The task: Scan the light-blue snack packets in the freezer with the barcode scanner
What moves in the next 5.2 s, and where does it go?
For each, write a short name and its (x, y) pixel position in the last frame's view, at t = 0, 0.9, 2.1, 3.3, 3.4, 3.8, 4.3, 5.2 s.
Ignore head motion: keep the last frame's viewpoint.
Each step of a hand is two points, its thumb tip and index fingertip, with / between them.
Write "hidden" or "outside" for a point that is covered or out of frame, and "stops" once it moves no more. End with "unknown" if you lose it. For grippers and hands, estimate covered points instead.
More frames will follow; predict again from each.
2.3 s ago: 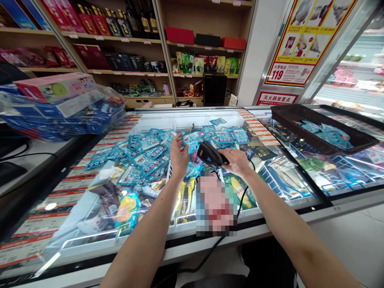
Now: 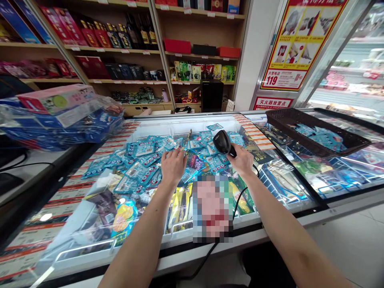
black barcode scanner: (224, 144) (223, 145) (219, 148) (219, 149) (219, 149) (219, 150) (211, 157) (210, 159)
left hand: (187, 157)/(187, 152) (194, 146)/(190, 151) unknown
right hand: (229, 153)/(231, 144) (228, 153)/(230, 144) (226, 156)/(226, 147) (225, 156)/(225, 148) (224, 157)/(225, 148) (225, 157)/(225, 148) (219, 163)/(217, 154) (217, 166)/(216, 157)

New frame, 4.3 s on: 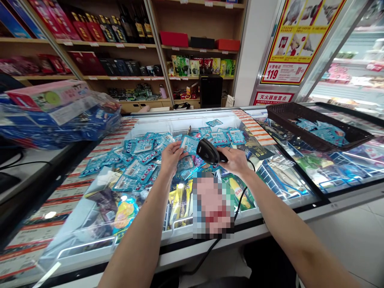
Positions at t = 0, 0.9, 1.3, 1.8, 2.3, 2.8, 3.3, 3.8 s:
light-blue snack packet: (190, 145) (189, 143) (167, 138) hidden hidden hidden hidden hidden
left hand: (185, 149)/(182, 143) (182, 147)/(178, 144) (164, 144)/(164, 139) (193, 156)/(189, 149) (185, 150)/(182, 147) (195, 143)/(185, 140) (186, 151)/(179, 137) (186, 152)/(181, 145)

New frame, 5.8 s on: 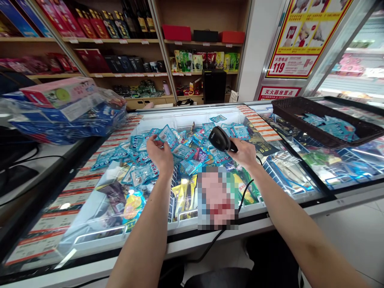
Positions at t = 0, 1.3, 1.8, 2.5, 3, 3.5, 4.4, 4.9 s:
black barcode scanner: (222, 141) (237, 130) (238, 128) (218, 143) (215, 144) (212, 148) (212, 148) (225, 137)
light-blue snack packet: hidden hidden (210, 132) (184, 137) (187, 137) (190, 138) (191, 138) (158, 131)
left hand: (168, 142)/(157, 135) (204, 139)/(203, 139) (218, 132)/(216, 135) (182, 143)/(178, 141) (186, 144)/(183, 143) (188, 144)/(185, 144) (189, 145)/(186, 144) (161, 140)/(156, 138)
right hand: (229, 148)/(229, 139) (240, 140)/(243, 134) (243, 138)/(245, 132) (225, 150)/(224, 141) (223, 152)/(222, 143) (220, 156)/(218, 146) (220, 156)/(219, 145) (230, 147)/(231, 139)

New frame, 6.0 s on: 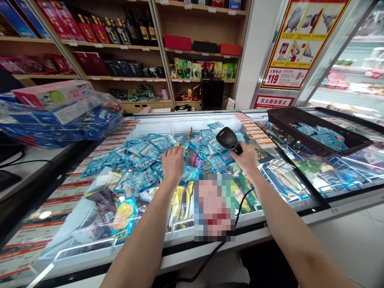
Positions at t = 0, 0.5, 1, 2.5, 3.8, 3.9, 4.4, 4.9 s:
black barcode scanner: (229, 140) (232, 138) (232, 138) (215, 158) (214, 159) (214, 158) (229, 146) (230, 146)
light-blue snack packet: hidden (208, 147) (214, 143) (193, 142) (195, 143) (195, 142) (171, 142) hidden
left hand: (185, 154)/(186, 150) (207, 150)/(201, 145) (218, 150)/(207, 142) (194, 151)/(190, 147) (197, 151)/(193, 148) (197, 150)/(192, 147) (178, 148)/(164, 137) (188, 153)/(187, 152)
right hand: (233, 151)/(236, 144) (236, 147)/(239, 141) (236, 148)/(238, 141) (224, 166)/(221, 157) (223, 167)/(220, 157) (223, 166)/(221, 156) (234, 156)/(236, 147) (235, 156)/(237, 147)

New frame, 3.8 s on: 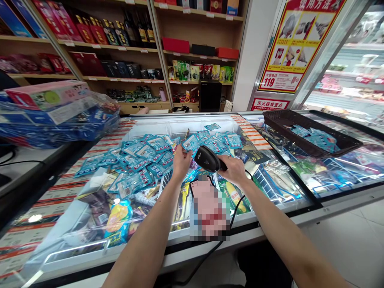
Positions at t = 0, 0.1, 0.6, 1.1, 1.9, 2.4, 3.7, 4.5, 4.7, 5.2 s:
black barcode scanner: (209, 160) (210, 159) (225, 147) (226, 147) (221, 149) (221, 150) (215, 156) (212, 160) stops
light-blue snack packet: (191, 144) (191, 143) (167, 143) hidden hidden hidden hidden hidden hidden hidden
light-blue snack packet: hidden hidden hidden hidden (202, 146) (201, 147) (191, 143) stops
left hand: (193, 152)/(189, 149) (192, 152)/(188, 148) (174, 149)/(160, 138) (184, 154)/(183, 153) (205, 160)/(205, 151) (195, 152)/(196, 150) (184, 148)/(181, 148) stops
right hand: (218, 168)/(216, 158) (218, 167)/(216, 157) (229, 157)/(232, 149) (230, 157)/(233, 148) (227, 159)/(229, 151) (226, 159)/(228, 151) (223, 164)/(221, 155) (221, 167)/(217, 158) stops

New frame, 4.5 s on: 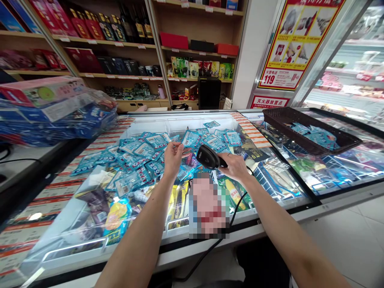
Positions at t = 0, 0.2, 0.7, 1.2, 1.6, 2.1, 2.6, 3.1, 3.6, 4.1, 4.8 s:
black barcode scanner: (211, 158) (210, 158) (210, 158) (212, 156) (216, 151) (216, 150) (216, 150) (216, 151) stops
light-blue snack packet: (191, 140) (191, 140) (191, 140) (183, 137) (159, 141) stops
left hand: (184, 146)/(181, 145) (185, 146)/(181, 146) (185, 146)/(182, 146) (175, 143)/(173, 142) (151, 145)/(145, 139) (181, 152)/(180, 145) (197, 157)/(200, 149) (196, 153)/(190, 146) (194, 154)/(189, 149) (192, 153)/(185, 145) (187, 150)/(182, 143)
right hand: (220, 165)/(216, 156) (220, 165)/(216, 156) (220, 165)/(217, 156) (220, 164)/(217, 154) (223, 159)/(224, 151) (224, 159)/(224, 150) (223, 159)/(223, 150) stops

